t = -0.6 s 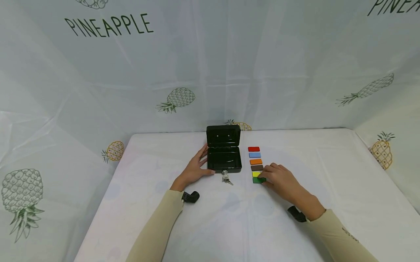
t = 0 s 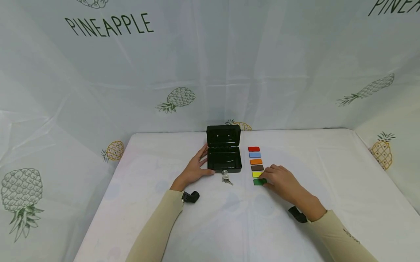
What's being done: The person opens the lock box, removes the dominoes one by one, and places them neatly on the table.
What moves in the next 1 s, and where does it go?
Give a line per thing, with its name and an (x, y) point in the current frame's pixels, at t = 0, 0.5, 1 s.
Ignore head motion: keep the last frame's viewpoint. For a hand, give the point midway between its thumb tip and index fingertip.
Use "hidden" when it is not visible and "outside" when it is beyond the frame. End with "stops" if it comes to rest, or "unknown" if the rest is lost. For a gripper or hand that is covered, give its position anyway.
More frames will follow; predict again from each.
right hand: (265, 185) (266, 185) (274, 177)

